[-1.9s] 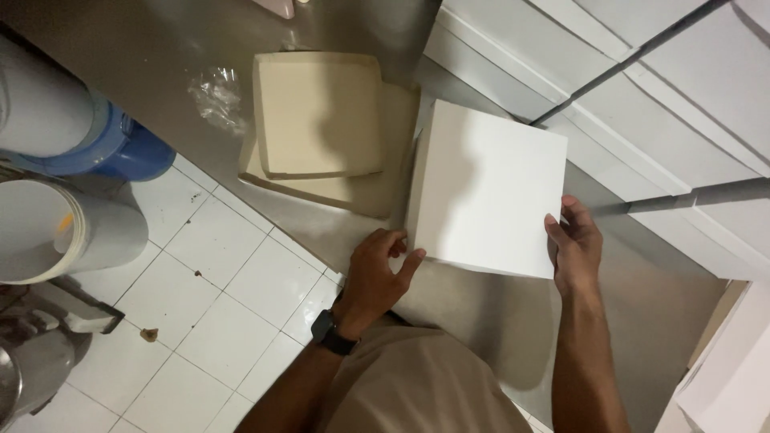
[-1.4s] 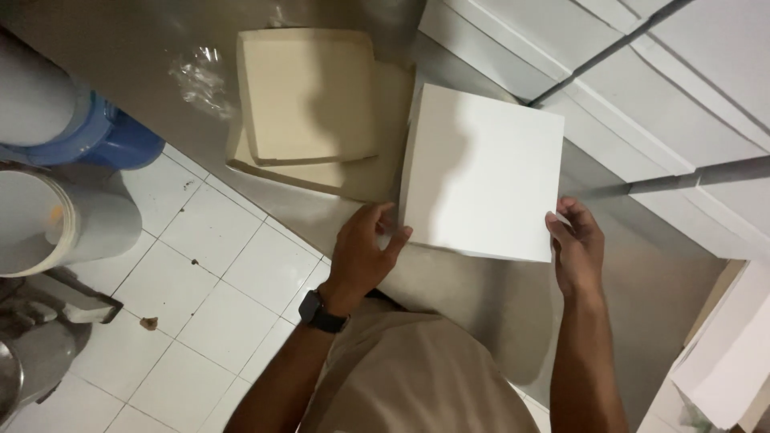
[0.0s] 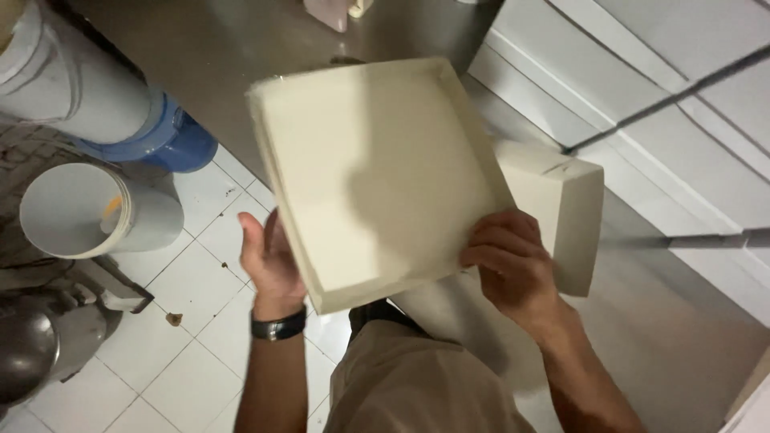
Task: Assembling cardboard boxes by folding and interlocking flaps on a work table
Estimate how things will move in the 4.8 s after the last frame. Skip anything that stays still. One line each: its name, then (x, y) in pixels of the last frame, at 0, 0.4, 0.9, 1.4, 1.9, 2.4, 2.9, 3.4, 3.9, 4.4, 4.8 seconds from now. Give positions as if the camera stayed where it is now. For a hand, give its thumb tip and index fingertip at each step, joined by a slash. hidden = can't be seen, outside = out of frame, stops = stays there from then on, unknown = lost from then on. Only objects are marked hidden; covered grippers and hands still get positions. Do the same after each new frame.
large white box lid with cream inside: (379, 180) (198, 156) (193, 177) (305, 133) (342, 151) (349, 139) (371, 128) (372, 124) (380, 126) (377, 101) (381, 101)
small cream box lid: (368, 125) (368, 125) (360, 119) outside (373, 84) (403, 81) (458, 51) (372, 129) (382, 129) (372, 104) (376, 104)
large cream box lid: (376, 193) (376, 193) (376, 193) (376, 193) (376, 193) (376, 193) (376, 193) (376, 193) (378, 129) (377, 103) (381, 104)
deep open cardboard box: (547, 216) (547, 216) (547, 216) (547, 216) (547, 216) (547, 216) (547, 216) (547, 216) (547, 216) (530, 222) (530, 224)
left hand: (243, 214)/(308, 177) (190, 242)/(179, 236) (194, 253)/(180, 251) (289, 191)/(280, 198) (356, 213)/(341, 208) (334, 198)/(336, 189) (346, 183)/(348, 183) (347, 205)/(344, 202) (390, 205)/(387, 191) (374, 176)/(365, 168) (374, 173)/(366, 169)
right hand: (471, 238)/(459, 263) (404, 155)/(394, 134) (387, 183)/(387, 186) (464, 51)/(474, 51) (406, 148)/(397, 147) (435, 152)/(432, 149) (474, 140)/(478, 141) (380, 195)/(374, 177) (510, 273)/(519, 246) (531, 302)/(534, 297) (532, 303)/(534, 298)

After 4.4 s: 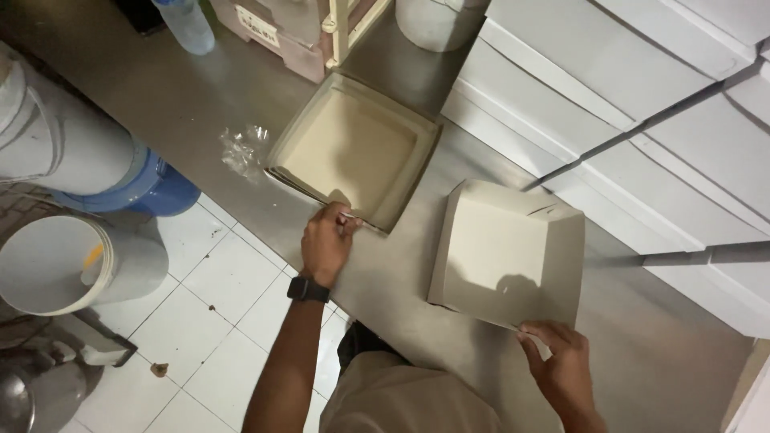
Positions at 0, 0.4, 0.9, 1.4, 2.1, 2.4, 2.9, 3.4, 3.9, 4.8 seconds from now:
large white box lid with cream inside: (355, 152) (359, 151) (356, 165) (314, 174) (290, 164) (290, 164) hidden hidden hidden hidden
small cream box lid: (351, 154) (355, 154) (350, 168) (308, 178) (278, 166) (278, 166) hidden hidden hidden hidden
large cream box lid: (355, 155) (359, 155) (356, 169) (315, 177) (289, 167) (289, 167) hidden hidden hidden hidden
deep open cardboard box: (509, 256) (509, 258) (523, 264) (532, 263) (553, 275) (563, 287) (614, 291) stops
left hand: (357, 221)/(348, 214) (357, 219)/(349, 215) (350, 236)/(343, 232) (309, 245)/(301, 244) (316, 238)/(315, 228) (445, 307)/(432, 264) (484, 315)/(488, 299) (449, 293)/(441, 269) (577, 397)/(572, 379) (585, 405)/(578, 387)
right hand: (517, 336)/(519, 330) (518, 336)/(519, 332) (537, 342)/(538, 336) (543, 336)/(544, 331) (528, 363)/(535, 341) (568, 376)/(575, 360) outside outside outside outside

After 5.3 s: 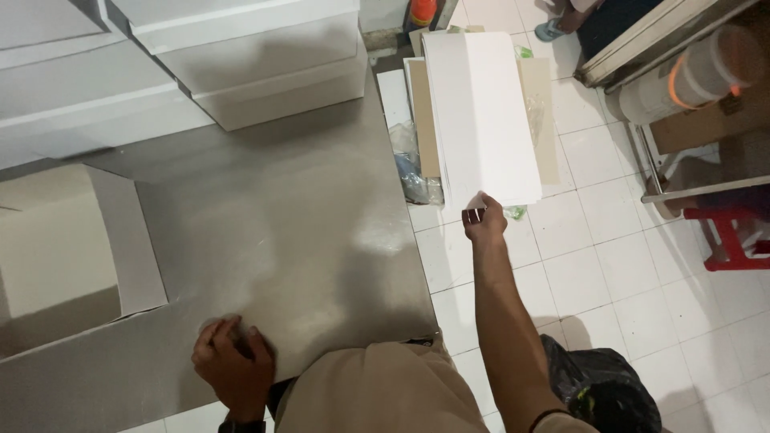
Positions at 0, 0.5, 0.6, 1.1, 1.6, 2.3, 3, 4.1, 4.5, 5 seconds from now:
bunch of flat folded box blanks: (484, 118) (484, 118) (484, 118) (484, 118) (482, 118) (488, 125) (489, 132) (350, 300) (290, 282) (280, 273)
left hand: (249, 325)/(236, 318) (250, 328)/(233, 319) (251, 327)/(236, 318) (248, 328)/(232, 321) (248, 330)/(231, 319) (249, 330)/(233, 322) (248, 331)/(233, 324) (248, 266)/(287, 259) (260, 304)/(252, 292) (255, 295)/(252, 302)
right hand: (483, 195)/(486, 201) (464, 195)/(464, 190) (455, 184)/(454, 179) (442, 188)/(435, 184) (462, 204)/(463, 206) (478, 212)/(487, 215) (493, 201)/(496, 202) (405, 393)/(374, 387) (405, 328)/(360, 308) (480, 176)/(477, 178)

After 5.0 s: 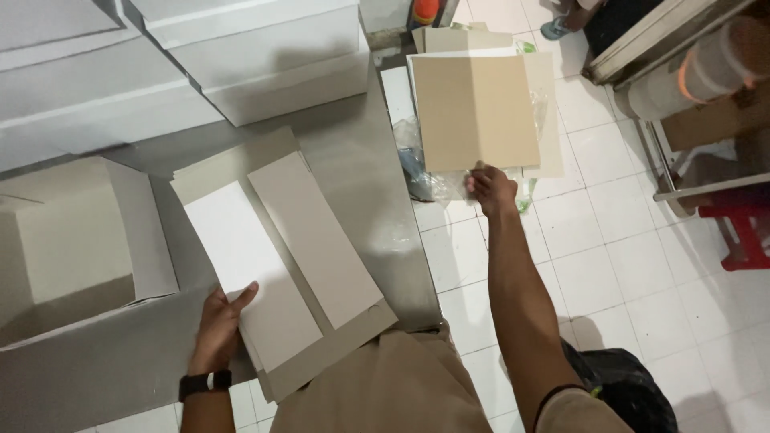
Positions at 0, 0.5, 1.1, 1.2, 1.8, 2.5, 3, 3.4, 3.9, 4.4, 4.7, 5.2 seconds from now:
bunch of flat folded box blanks: (283, 262) (281, 262) (281, 262) (280, 261) (283, 257) (300, 235) (475, 125) (458, 132) stops
square card sheet, tan on one side and white on the other: (476, 113) (479, 115) (479, 124) (478, 120) (479, 110) (623, 93) (766, 311) (582, 261) (355, 251) (379, 165) (224, 279) hidden
stack of flat white card sheets: (463, 53) (463, 53) (463, 53) (463, 53) (461, 57) (577, 88) outside (548, 164) (269, 234) (302, 244) (289, 168) (296, 162)
left hand: (259, 284)/(256, 291) (257, 286)/(252, 287) (252, 290)/(247, 286) (254, 286)/(250, 283) (256, 285)/(252, 280) (279, 259)/(241, 249) (452, 134)/(418, 121) (449, 158)/(448, 148) (256, 271)/(260, 258) (237, 262)/(238, 254) (174, 249)/(209, 243) (205, 281)/(220, 259)
right hand: (480, 169)/(478, 172) (484, 161)/(487, 164) (491, 168)/(490, 169) (486, 161)/(488, 165) (498, 136)/(487, 154) (593, 165)/(590, 155) (702, 371)/(696, 351) (581, 319)/(573, 306) (419, 236)/(421, 217) (465, 181)/(482, 203) (298, 330)/(286, 321) (342, 282)/(363, 264)

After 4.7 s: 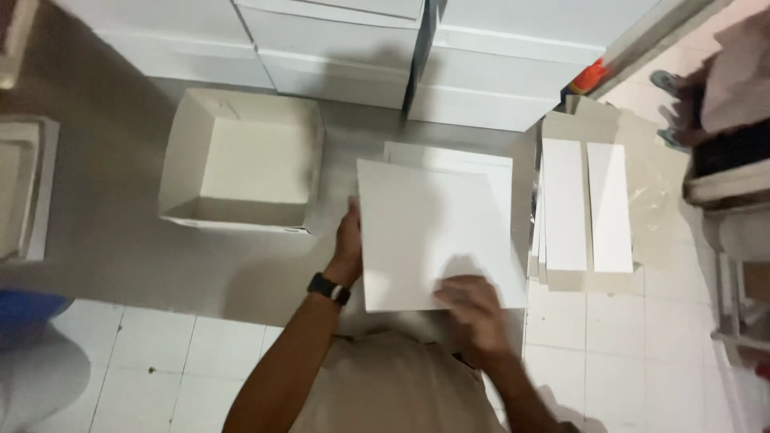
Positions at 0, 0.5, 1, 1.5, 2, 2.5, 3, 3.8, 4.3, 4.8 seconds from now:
square card sheet, tan on one side and white on the other: (436, 238) hidden hidden hidden hidden hidden (665, 344) (623, 239) (584, 212) (584, 212)
white square lid blank with corner slits: hidden (420, 243) (421, 241) (429, 240) (437, 245) (438, 257) (366, 246) (387, 252) (396, 246) (438, 255)
left hand: (361, 197)/(381, 203) (362, 233)/(372, 220) (348, 229)/(361, 215) (352, 219)/(364, 206) (341, 219)/(352, 229) (333, 211)/(340, 226) (284, 198)/(276, 217) (313, 211)/(332, 214) (328, 225)/(324, 230) (355, 221)/(351, 235)
right hand: (444, 307)/(438, 295) (467, 284)/(490, 276) (455, 286)/(478, 284) (465, 287)/(477, 298) (489, 293)/(502, 292) (510, 310)/(512, 315) (595, 421)/(599, 425) (596, 289)/(610, 295) (560, 246)/(564, 243) (513, 279)/(533, 280)

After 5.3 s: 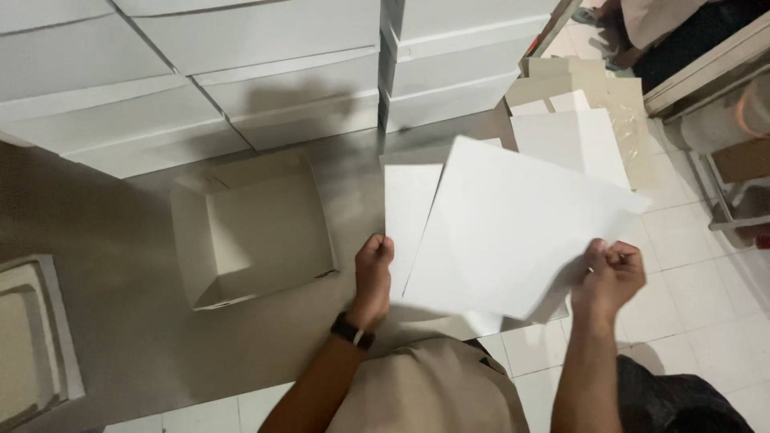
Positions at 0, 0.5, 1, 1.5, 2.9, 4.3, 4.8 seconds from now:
stack of flat white card sheets: (415, 210) (439, 227) stops
white square lid blank with corner slits: (515, 231) (483, 242) (347, 241) (242, 233) (295, 243) (271, 253) (278, 250)
left hand: (390, 234)/(384, 257) (384, 257)/(392, 249) (247, 312)/(249, 302) (159, 277)/(150, 263) (240, 300)/(241, 296) (185, 308)/(194, 300) (199, 310)/(208, 303)
right hand: (591, 245)/(608, 249) (550, 247)/(567, 245) (443, 204)/(453, 193) (314, 195)/(323, 176) (366, 225)/(372, 211) (365, 237)/(365, 232) (368, 243)/(367, 238)

